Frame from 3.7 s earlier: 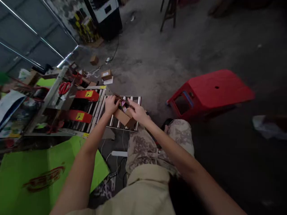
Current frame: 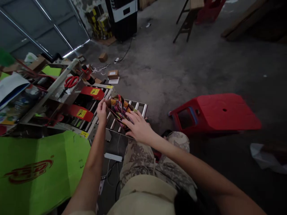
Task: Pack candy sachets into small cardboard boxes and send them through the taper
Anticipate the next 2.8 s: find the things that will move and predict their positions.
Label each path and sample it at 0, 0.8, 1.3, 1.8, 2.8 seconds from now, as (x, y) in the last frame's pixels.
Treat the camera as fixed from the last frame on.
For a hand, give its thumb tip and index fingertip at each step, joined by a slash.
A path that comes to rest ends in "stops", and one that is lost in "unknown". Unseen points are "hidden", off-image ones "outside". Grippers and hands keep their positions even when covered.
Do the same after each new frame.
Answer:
small cardboard box of candy sachets: (120, 112) (126, 115) (127, 119) (125, 115) (124, 113)
left hand: (105, 104)/(107, 101) (117, 102)/(116, 108) (119, 101)/(117, 102) (113, 102)/(112, 96) (130, 119)/(131, 116)
right hand: (126, 130)/(123, 121) (121, 119)/(117, 118) (128, 118)/(121, 118) (123, 126)/(124, 114) (132, 121)/(128, 114)

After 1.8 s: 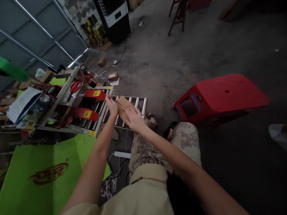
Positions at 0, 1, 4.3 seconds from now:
left hand: (113, 100)/(112, 95) (131, 113)/(132, 111) (98, 103)/(103, 100)
right hand: (125, 120)/(124, 110) (132, 114)/(128, 108) (128, 122)/(122, 120)

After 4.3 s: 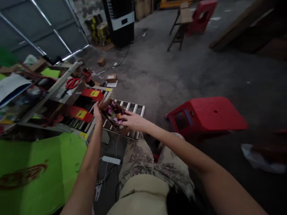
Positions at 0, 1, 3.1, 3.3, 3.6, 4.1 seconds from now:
small cardboard box of candy sachets: (114, 115) (122, 119) hidden hidden hidden hidden
small cardboard box of candy sachets: hidden hidden hidden outside (201, 118) (123, 117)
left hand: (98, 104)/(102, 102) (111, 104)/(110, 101) (189, 124)/(183, 113) (222, 115)/(229, 130) unknown
right hand: (127, 129)/(121, 126) (127, 117)/(123, 109) unknown

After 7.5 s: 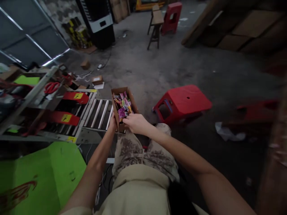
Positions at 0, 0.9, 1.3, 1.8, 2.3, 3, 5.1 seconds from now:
small cardboard box of candy sachets: (124, 107) (108, 113) (111, 115) (112, 117) (109, 112) (112, 112) hidden
right hand: (126, 125)/(125, 124) (105, 119)/(105, 112) (109, 117)/(104, 111) (112, 116)/(112, 105) (111, 121)/(111, 112) (110, 120)/(110, 112) outside

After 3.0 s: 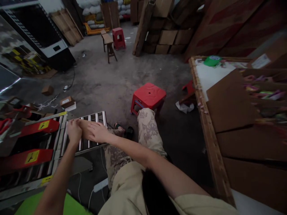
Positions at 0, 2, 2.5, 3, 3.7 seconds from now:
small cardboard box of candy sachets: hidden (225, 74) (141, 85) (79, 136) (87, 135)
left hand: (81, 125)/(82, 122) (140, 111)/(138, 109) unknown
right hand: (88, 137)/(86, 130) (227, 65)/(237, 69) (142, 99)/(142, 98) (94, 140)/(91, 142) (79, 142)/(76, 140)

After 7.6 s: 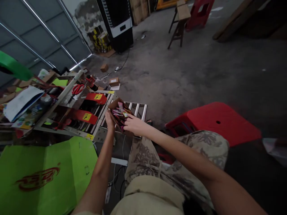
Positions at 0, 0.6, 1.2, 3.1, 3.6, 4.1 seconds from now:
small cardboard box of candy sachets: (121, 116) (127, 118) (128, 119) hidden hidden hidden
small cardboard box of candy sachets: hidden hidden hidden hidden (249, 112) (126, 119)
left hand: (107, 109)/(109, 106) (115, 107)/(116, 110) (119, 104)/(117, 102) (174, 122)/(172, 113) (197, 108)/(211, 118) (111, 110)/(115, 110)
right hand: (128, 132)/(126, 130) (118, 118)/(118, 111) (127, 112)/(127, 105) unknown

